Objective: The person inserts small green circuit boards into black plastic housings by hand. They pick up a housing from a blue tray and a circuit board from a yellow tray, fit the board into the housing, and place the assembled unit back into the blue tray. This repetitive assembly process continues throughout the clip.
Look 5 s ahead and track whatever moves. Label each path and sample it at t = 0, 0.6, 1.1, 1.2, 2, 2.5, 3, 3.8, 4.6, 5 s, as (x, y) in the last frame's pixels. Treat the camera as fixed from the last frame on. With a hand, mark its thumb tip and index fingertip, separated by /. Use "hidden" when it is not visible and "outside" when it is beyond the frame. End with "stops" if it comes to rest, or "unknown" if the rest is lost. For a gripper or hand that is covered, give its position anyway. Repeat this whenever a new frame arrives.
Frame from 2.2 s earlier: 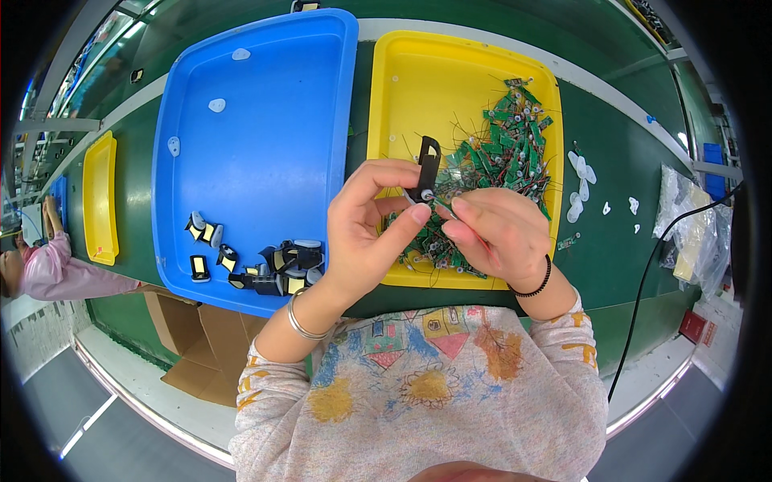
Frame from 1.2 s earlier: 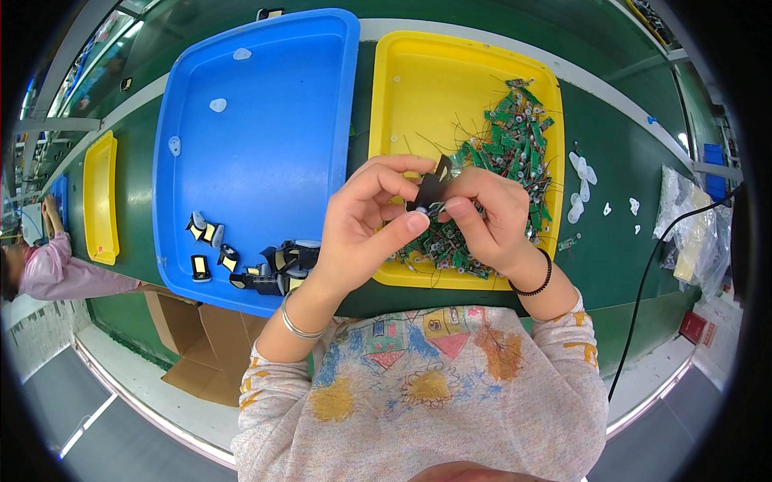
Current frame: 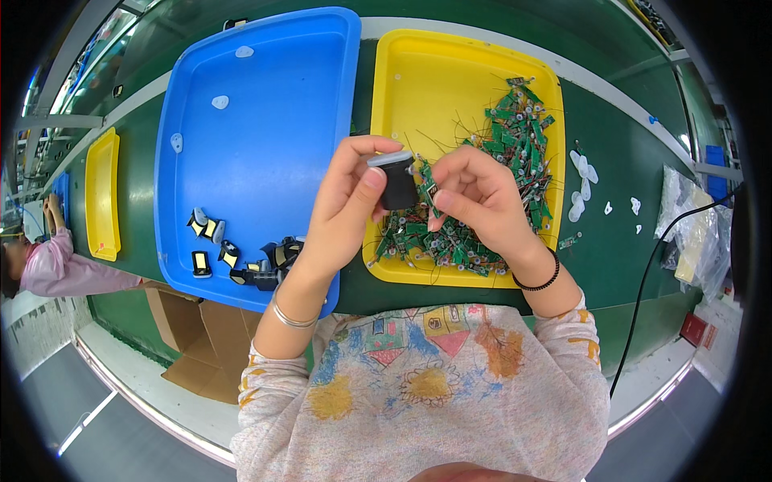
black plastic housing with grey base: (396, 180) (414, 176) (411, 180) (412, 179) (421, 184) (410, 193) (403, 194) (315, 87) outside outside
small green circuit board with wires: (428, 187) (434, 185) (431, 184) (429, 185) (422, 201) (416, 206) (414, 207) (354, 90) (432, 7) (432, 7)
black plastic housing with grey base: (198, 221) (198, 221) (198, 221) (198, 221) (198, 221) (198, 221) (198, 221) (198, 221) (303, 105) (373, 120)
left hand: (391, 189)/(387, 150) (417, 194)/(404, 151) (417, 195)/(407, 152) (415, 196)/(407, 150) (407, 203)/(410, 164) (400, 208)/(410, 166) (397, 206)/(410, 162) (303, 177)/(269, 120) (288, 120)/(290, 98) (364, 140)/(354, 112)
right hand: (435, 197)/(434, 182) (437, 189)/(439, 173) (435, 196)/(441, 179) (434, 195)/(437, 183) (419, 206)/(426, 199) (419, 209)/(428, 203) (423, 217)/(432, 205) (381, 102)/(380, 91) (429, 178)/(440, 160) (422, 153)/(435, 142)

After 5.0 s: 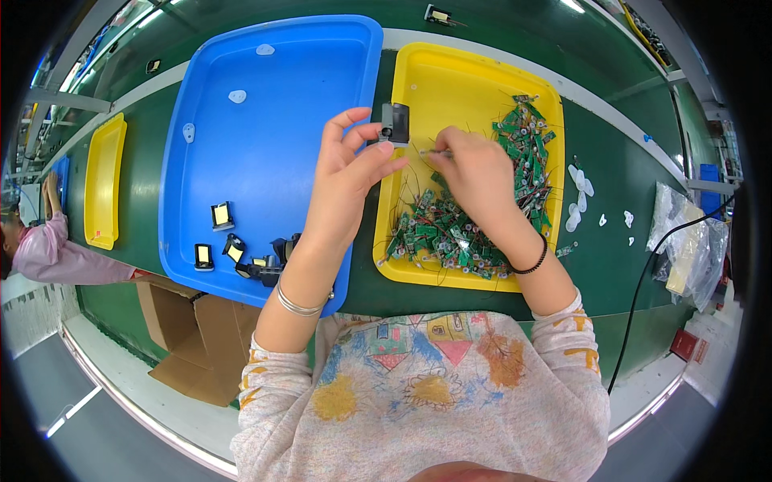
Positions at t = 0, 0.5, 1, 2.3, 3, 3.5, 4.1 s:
black plastic housing with grey base: (394, 124) (429, 156) (431, 157) (435, 181) (429, 168) (420, 167) (426, 172)
small green circuit board with wires: (439, 153) (449, 176) (459, 185) (457, 194) (451, 183) stops
left hand: (386, 141)/(376, 115) (435, 194)/(424, 155) (433, 193)/(426, 159) (433, 212)/(419, 187) (438, 202)/(421, 174) (417, 171)/(409, 134) (436, 190)/(421, 147)
right hand: (433, 160)/(446, 151) (447, 178)/(462, 172) (446, 184)/(460, 177) (444, 204)/(454, 186) (449, 189)/(453, 175) (447, 186)/(451, 174) (454, 181)/(457, 170)

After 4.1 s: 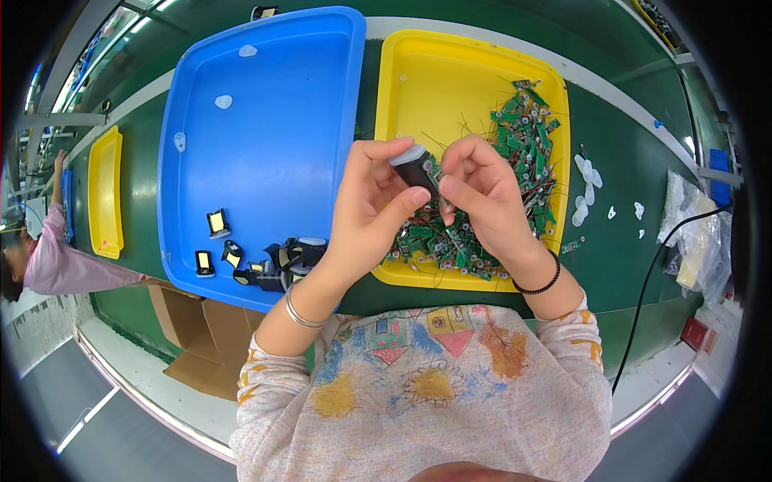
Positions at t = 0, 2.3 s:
black plastic housing with grey base: (415, 172) (414, 50)
small green circuit board with wires: (437, 181) (434, 53)
left hand: (425, 193)/(408, 146) (309, 197)/(286, 157)
right hand: (443, 184)/(448, 171) (437, 59)/(433, 50)

